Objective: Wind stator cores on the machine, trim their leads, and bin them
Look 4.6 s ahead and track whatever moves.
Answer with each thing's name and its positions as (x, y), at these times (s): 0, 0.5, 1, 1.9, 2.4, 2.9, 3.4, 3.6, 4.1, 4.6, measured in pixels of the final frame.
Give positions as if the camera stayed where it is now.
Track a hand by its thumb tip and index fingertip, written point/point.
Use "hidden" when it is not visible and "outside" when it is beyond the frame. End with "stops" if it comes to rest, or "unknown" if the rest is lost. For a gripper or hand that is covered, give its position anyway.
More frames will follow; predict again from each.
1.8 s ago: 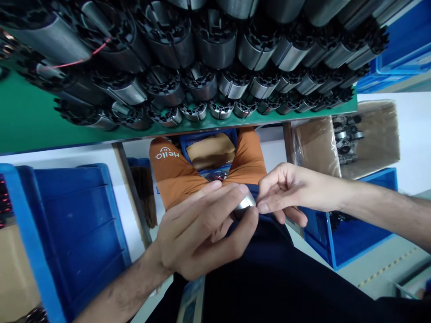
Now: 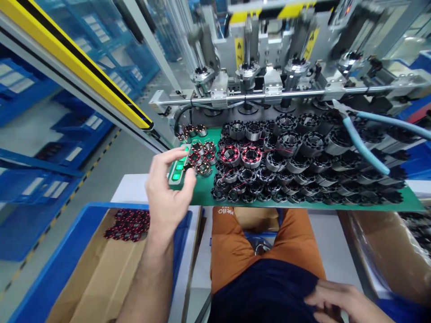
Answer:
copper-wound silver stator core: (189, 168) (176, 175) (278, 247) (305, 239) (296, 248) (292, 257) (289, 261) (285, 261) (281, 254) (281, 258)
left hand: (197, 171)/(194, 155) (188, 178)/(183, 178) (274, 264)/(262, 236) (273, 256)/(275, 258) (282, 246)/(281, 254) (285, 248)/(283, 257) (296, 276)/(286, 241) (292, 268)/(288, 243) (293, 257)/(282, 242) (295, 260)/(285, 248)

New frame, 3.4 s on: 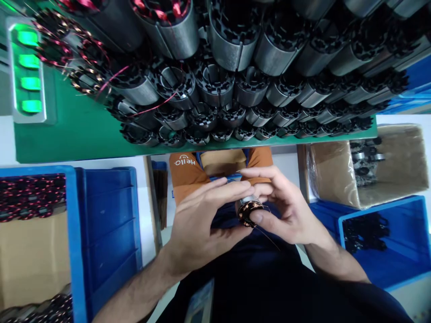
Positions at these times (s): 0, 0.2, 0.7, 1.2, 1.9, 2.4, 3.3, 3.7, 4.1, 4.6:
copper-wound silver stator core: (249, 210) (245, 211) (240, 205) (239, 208) (239, 210) (257, 208) (253, 208) (254, 212) (260, 212) (255, 207)
left hand: (256, 221)/(248, 189) (252, 214)/(250, 191) (254, 204)/(242, 191) (256, 205)/(247, 196) (250, 207)/(254, 201) (261, 213)/(262, 203) (254, 210)/(263, 201) (257, 218)/(264, 204) (253, 219)/(267, 225) (254, 214)/(262, 218)
right hand: (244, 216)/(239, 172) (247, 210)/(250, 197) (253, 211)/(258, 212) (249, 208)/(252, 193) (253, 209)/(256, 210) (268, 208)/(272, 211) (283, 213)/(302, 211) (273, 221)/(295, 223) (289, 226)/(279, 219) (299, 234)/(297, 210)

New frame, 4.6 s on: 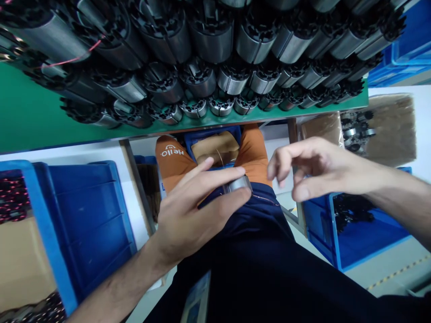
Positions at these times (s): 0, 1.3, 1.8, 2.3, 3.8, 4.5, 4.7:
copper-wound silver stator core: (238, 188) (111, 167) (31, 104) stops
copper-wound dark gray stator core: (2, 44) (2, 44) (2, 44) hidden (230, 168) (232, 180) (242, 183)
left hand: (236, 194)/(243, 197) (112, 177)/(109, 175) outside outside (218, 183)/(208, 178) (221, 182)/(222, 186) (217, 168)/(217, 177)

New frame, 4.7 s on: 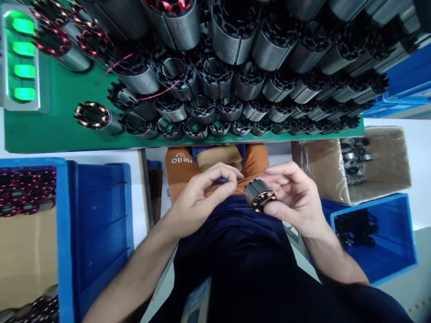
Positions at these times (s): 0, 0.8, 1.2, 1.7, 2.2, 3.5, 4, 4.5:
copper-wound dark gray stator core: (260, 196) (245, 207) (236, 197) (234, 201) (239, 203) (252, 207) (242, 207) (247, 204)
left hand: (235, 181)/(233, 188) (251, 204)/(251, 191) (254, 199)/(241, 179) (255, 201)/(244, 187) (256, 196)/(245, 184) (254, 215)/(260, 211) (246, 210)/(250, 199) (249, 211)/(253, 197)
right hand: (260, 210)/(264, 173) (284, 179)/(286, 182) (253, 204)/(258, 203) (263, 192)/(267, 191) (242, 198)/(246, 189) (280, 229)/(270, 213) (270, 229)/(291, 216) (257, 218)/(286, 219)

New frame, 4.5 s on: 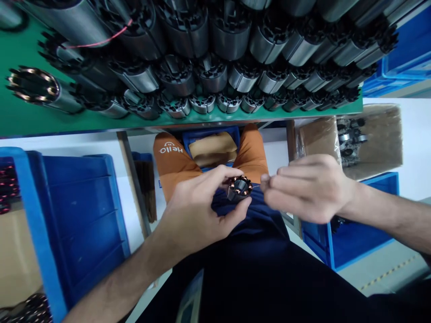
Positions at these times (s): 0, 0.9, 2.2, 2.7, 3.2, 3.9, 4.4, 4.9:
copper-wound dark gray stator core: (238, 188) (247, 188) (40, 120) (46, 86) stops
red-wound stator core: (9, 13) (9, 13) (9, 13) (9, 13) hidden (241, 181) (249, 170) (242, 176)
left hand: (242, 195)/(245, 179) (242, 192)/(253, 198) (50, 127)/(43, 124) outside unknown
right hand: (250, 201)/(281, 200) (274, 203)/(272, 193) (256, 207)/(249, 197) unknown

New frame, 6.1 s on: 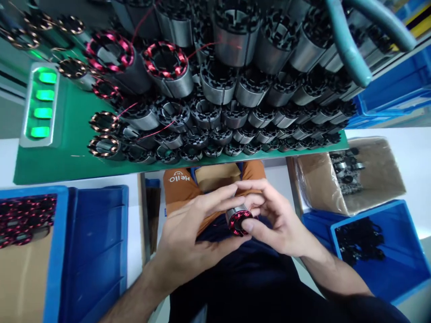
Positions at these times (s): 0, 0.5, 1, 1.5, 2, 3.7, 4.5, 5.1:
red-wound stator core: (239, 220) (227, 215) (225, 210) (229, 217) (219, 225) (257, 227) (250, 227) (249, 231)
left hand: (250, 232)/(237, 188) (242, 211)/(229, 203) (247, 213)/(228, 198) (245, 211)/(233, 203) (235, 225)/(240, 222) unknown
right hand: (240, 226)/(234, 187) (281, 186)/(278, 187) (245, 214)/(248, 211) (230, 217)/(231, 203) (239, 231)/(242, 227) (263, 240)/(267, 243) (267, 253)/(278, 243) (262, 245)/(280, 244)

